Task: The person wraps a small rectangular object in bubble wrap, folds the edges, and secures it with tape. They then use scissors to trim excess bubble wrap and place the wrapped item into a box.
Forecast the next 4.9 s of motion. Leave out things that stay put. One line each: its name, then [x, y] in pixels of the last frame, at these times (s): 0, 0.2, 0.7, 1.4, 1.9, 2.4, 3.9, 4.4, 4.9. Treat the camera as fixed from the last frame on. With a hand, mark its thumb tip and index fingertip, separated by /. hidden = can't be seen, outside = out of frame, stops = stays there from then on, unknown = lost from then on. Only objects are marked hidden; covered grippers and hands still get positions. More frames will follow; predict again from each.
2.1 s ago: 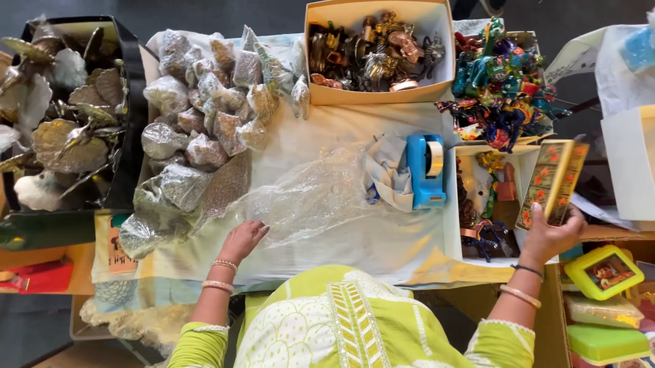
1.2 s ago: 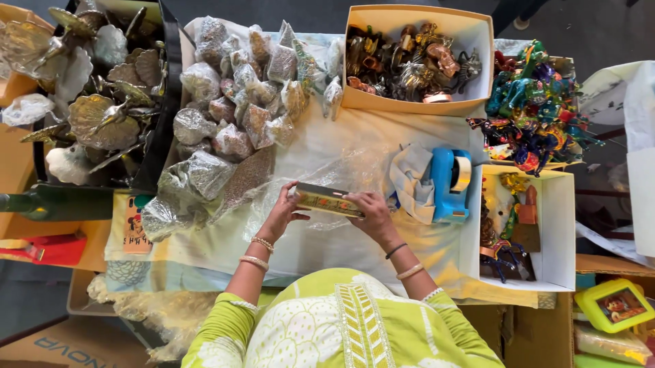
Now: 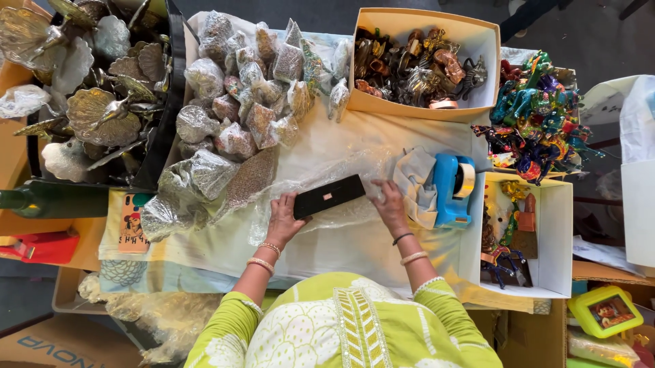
left hand: [310, 220]/[298, 193] [307, 221]/[298, 192] [305, 220]/[297, 190] [296, 200]/[287, 191] [293, 198]/[295, 195] [292, 210]/[301, 202] [327, 207]/[319, 202] [335, 206]/[346, 194] [335, 207]/[346, 196]
right hand: [370, 199]/[372, 182] [382, 169]/[380, 159] [337, 169]/[331, 154] [348, 201]/[344, 192] [348, 198]/[350, 196] [350, 198]/[353, 195] [345, 191]/[353, 186] [383, 165]/[386, 161] [381, 197]/[391, 184]

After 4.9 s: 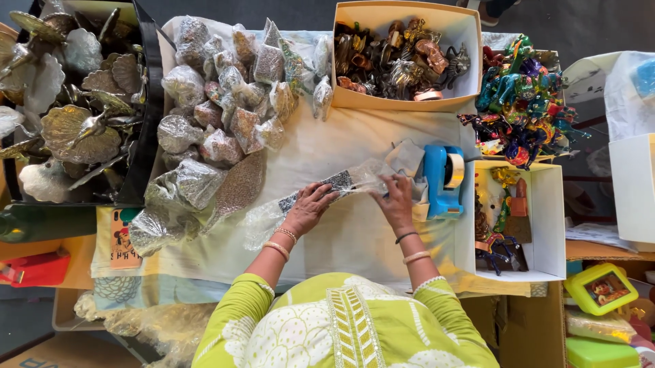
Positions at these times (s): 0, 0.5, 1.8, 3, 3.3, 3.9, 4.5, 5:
left hand: [327, 206]/[337, 193] [327, 206]/[337, 193] [327, 206]/[337, 192] [321, 197]/[329, 182] [318, 183]/[319, 180] [298, 158]/[305, 153] [327, 193]/[328, 164] [338, 189]/[355, 180]
right hand: [372, 192]/[381, 178] [371, 172]/[376, 161] [360, 173]/[364, 175] [387, 187]/[378, 201] [352, 185]/[363, 181] [356, 178]/[365, 172] [360, 181]/[363, 175] [363, 175]/[364, 172]

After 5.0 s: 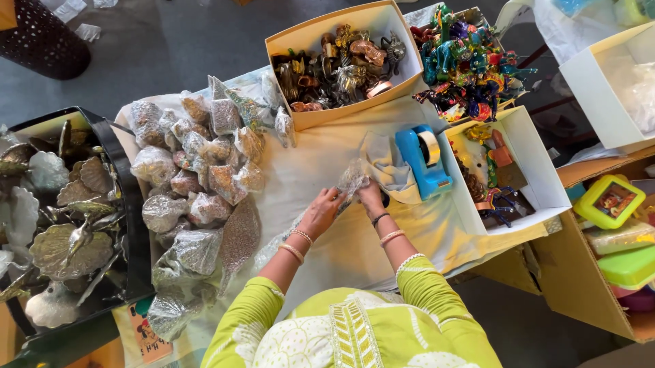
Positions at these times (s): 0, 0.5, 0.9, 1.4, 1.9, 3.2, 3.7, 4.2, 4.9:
clear bubble wrap sheet: [324, 210] [318, 214] [312, 222] [313, 223] [310, 222] [310, 226] [310, 225] [310, 223] [317, 213]
left hand: [335, 208]/[347, 193] [343, 214]/[353, 197] [340, 214]/[333, 197] [339, 222]/[340, 206] [330, 216]/[329, 206] [331, 227]/[331, 221] [329, 249]/[318, 225] [320, 232]/[317, 229] [321, 227]/[320, 220]
right hand: [352, 183]/[352, 180] [352, 180]/[348, 177] [345, 214]/[341, 208] [358, 217]/[355, 200] [344, 207]/[346, 202] [343, 216]/[333, 207] [339, 212]/[336, 203] [335, 209]/[335, 201] [361, 201]/[364, 196]

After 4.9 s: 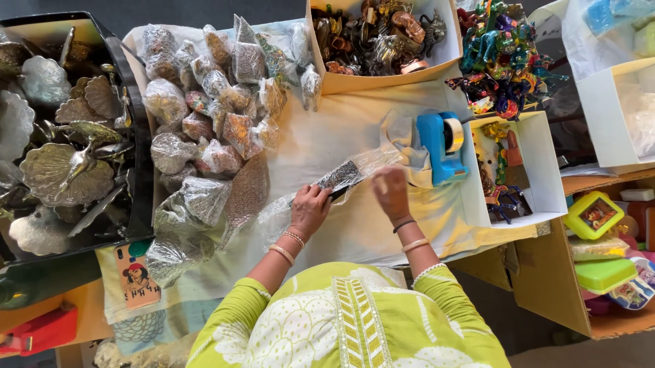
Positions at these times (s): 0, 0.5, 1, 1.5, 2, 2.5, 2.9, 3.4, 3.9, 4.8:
left hand: [329, 198]/[330, 192] [318, 174]/[323, 171] [314, 176]/[324, 167] [340, 167]/[343, 162] [331, 155]/[329, 154] [329, 150]/[331, 149] [307, 150]/[302, 137] [295, 196]/[302, 184] [329, 218]/[319, 205] [298, 215]/[293, 215]
right hand: [374, 179]/[378, 174] [350, 192]/[358, 192] [367, 183]/[363, 175] [359, 164]/[366, 161] [366, 157]/[367, 155] [366, 152]/[365, 148] [388, 144]/[387, 139] [351, 184]/[367, 168] [337, 198]/[345, 176] [344, 219]/[345, 201]

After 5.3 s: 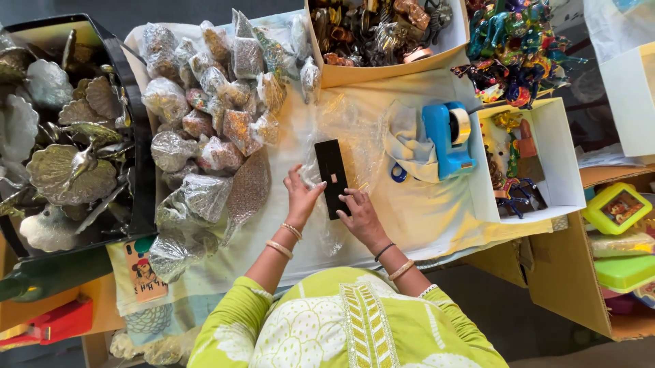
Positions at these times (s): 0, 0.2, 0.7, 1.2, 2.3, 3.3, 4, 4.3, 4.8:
left hand: [323, 184]/[300, 164] [311, 181]/[297, 164] [307, 180]/[309, 167] [319, 189]/[314, 174] [333, 196]/[328, 173] [326, 218]/[323, 192] [323, 143]/[326, 140] [327, 149]/[335, 140] [328, 153]/[337, 140]
right hand: [339, 214]/[342, 198] [331, 212]/[340, 191] [322, 210]/[333, 177] [337, 197]/[349, 175] [339, 201]/[345, 175] [332, 200]/[341, 174] stops

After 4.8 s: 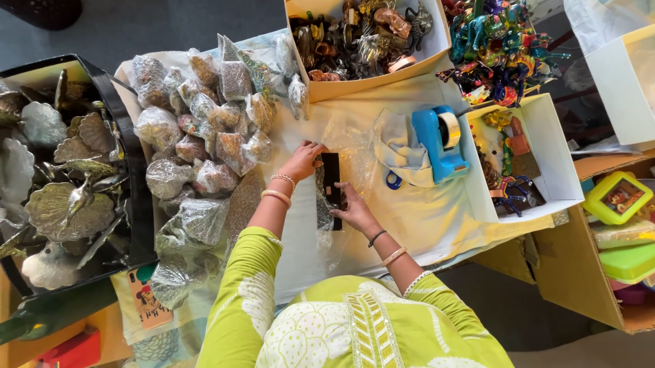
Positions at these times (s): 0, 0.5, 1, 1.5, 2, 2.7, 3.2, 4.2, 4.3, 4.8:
rectangular painted box with black base: [329, 191] [329, 193] [325, 193] [325, 194] [324, 193] [325, 193] [325, 192] [347, 179] stops
clear bubble wrap sheet: [336, 184] [338, 187] [337, 191] [326, 187] [324, 187] [323, 184] [323, 181] [337, 174] stops
left hand: [320, 165]/[327, 152] [322, 175]/[321, 165] [320, 199]/[320, 169] [318, 196]/[320, 171] [323, 195]/[318, 167] [319, 197]/[316, 179] [320, 199]/[317, 177] [330, 188]/[333, 182] [329, 189]/[332, 188] [341, 190]/[341, 187]
right hand: [330, 214]/[336, 186] [330, 213]/[336, 185] [354, 187]/[369, 175] [327, 183]/[327, 168] [323, 183]/[320, 168] [331, 219]/[334, 211] [314, 228]/[329, 213] [378, 199]/[362, 180] stops

